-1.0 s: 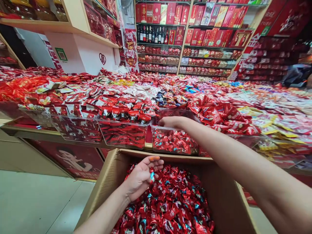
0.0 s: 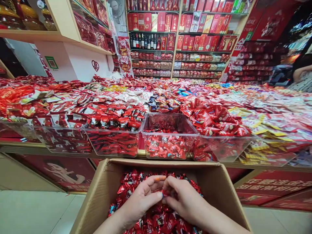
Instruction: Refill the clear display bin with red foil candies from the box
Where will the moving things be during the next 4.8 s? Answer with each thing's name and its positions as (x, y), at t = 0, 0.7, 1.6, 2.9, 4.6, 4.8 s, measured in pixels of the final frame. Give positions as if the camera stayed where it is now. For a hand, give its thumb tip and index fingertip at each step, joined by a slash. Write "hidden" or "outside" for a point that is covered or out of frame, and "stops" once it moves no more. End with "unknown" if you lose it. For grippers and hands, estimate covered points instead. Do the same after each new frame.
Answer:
red foil candy with blue patch: hidden (156, 192) (150, 195) (155, 193) stops
left hand: (161, 200)/(168, 181) (161, 194)/(162, 187) (153, 199)/(158, 187) (156, 198)/(159, 188) stops
right hand: (167, 203)/(165, 199) (164, 144)/(163, 141) (123, 110)/(120, 109) (125, 109)/(124, 106) (155, 143)/(148, 139) (158, 148)/(148, 144)

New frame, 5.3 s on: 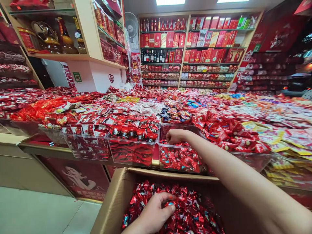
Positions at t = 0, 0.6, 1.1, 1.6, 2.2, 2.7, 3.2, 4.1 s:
red foil candy with blue patch: (170, 204) (170, 205) (170, 206) (169, 206) (169, 206) (169, 186) (175, 188) hidden
red and black wrapped candy: hidden (164, 111) (143, 109) (137, 115) (138, 115) hidden hidden hidden
left hand: (174, 207)/(176, 199) (173, 210)/(175, 199) (172, 211)/(173, 200) (171, 211)/(172, 199) (171, 211)/(173, 199) (167, 188)/(168, 183) (173, 191)/(170, 186) outside/(179, 231)
right hand: (170, 147)/(169, 145) (166, 113)/(165, 112) (144, 110)/(145, 107) (143, 112)/(138, 115) (143, 113)/(137, 115) (160, 132)/(156, 129) (178, 194)/(177, 186) (176, 155)/(171, 153)

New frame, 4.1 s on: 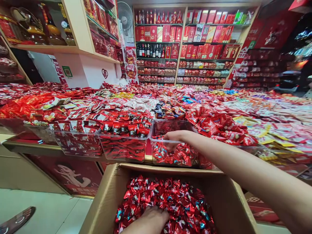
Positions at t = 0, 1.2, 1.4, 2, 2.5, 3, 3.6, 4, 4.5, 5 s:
red foil candy with white label: hidden hidden hidden (160, 179) (164, 184) (168, 121) hidden hidden hidden hidden
red foil candy with white label: hidden hidden hidden hidden hidden (157, 182) (157, 185) (155, 178) (168, 183) (177, 128)
right hand: (169, 150)/(164, 149) (165, 195)/(156, 197) (174, 201)/(162, 193) (169, 191)/(166, 183) (170, 194)/(170, 188) (172, 128)/(171, 121) (165, 142)/(165, 142) (162, 133)/(160, 134) (171, 181)/(170, 179) (175, 125)/(174, 126)

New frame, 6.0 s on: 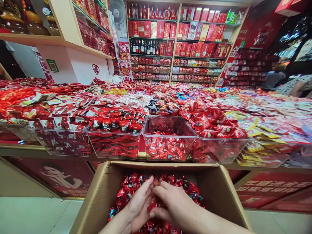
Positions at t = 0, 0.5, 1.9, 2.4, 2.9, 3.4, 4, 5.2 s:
shiny red foil candy: hidden hidden hidden hidden (163, 199) (154, 188) (165, 187) hidden
left hand: (154, 179)/(164, 183) (160, 186)/(161, 175) (157, 232)/(162, 220) outside/(168, 233) (160, 207)/(163, 209) (150, 184)/(148, 177) (162, 183)/(161, 188) (158, 182)/(157, 182)
right hand: (155, 219)/(155, 204) (165, 194)/(162, 183) (164, 145)/(164, 144) (162, 130)/(160, 129) (185, 218)/(173, 200) (181, 209)/(174, 210) (167, 191)/(168, 184) (160, 144)/(162, 142)

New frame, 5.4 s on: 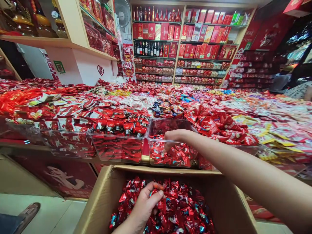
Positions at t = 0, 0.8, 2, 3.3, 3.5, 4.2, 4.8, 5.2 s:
shiny red foil candy: (160, 201) (158, 200) (156, 191) hidden hidden hidden hidden hidden
left hand: (163, 191)/(162, 190) (166, 193)/(163, 191) (152, 181)/(158, 177) (159, 206)/(165, 190) (159, 208)/(165, 196) (163, 207)/(166, 197) (165, 209)/(168, 200) (164, 210)/(167, 200)
right hand: (166, 152)/(167, 150) (169, 157)/(170, 155) (169, 186)/(163, 179) (184, 134)/(180, 135) (188, 145)/(185, 145) (184, 160)/(178, 153) (174, 143)/(177, 145) (170, 148)/(185, 152)

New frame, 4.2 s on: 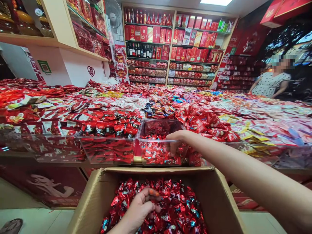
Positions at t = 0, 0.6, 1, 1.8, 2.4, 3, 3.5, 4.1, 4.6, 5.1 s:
red foil candy with blue patch: hidden hidden hidden hidden hidden hidden hidden (153, 201) (150, 190) (155, 191)
left hand: (154, 207)/(157, 197) (156, 210)/(159, 200) (156, 210)/(159, 200) (155, 210)/(157, 200) (155, 209)/(158, 200) (156, 209)/(158, 202) (158, 208)/(158, 203) (152, 195)/(152, 186) (151, 196)/(149, 178) (157, 200)/(153, 177)
right hand: (174, 159)/(169, 154) (165, 144)/(168, 146) (161, 149)/(175, 152) (171, 139)/(168, 139) (170, 152)/(174, 151) (173, 151)/(175, 151) (170, 149)/(168, 149) (166, 143)/(165, 142) (161, 171)/(159, 171) (157, 192)/(154, 192)

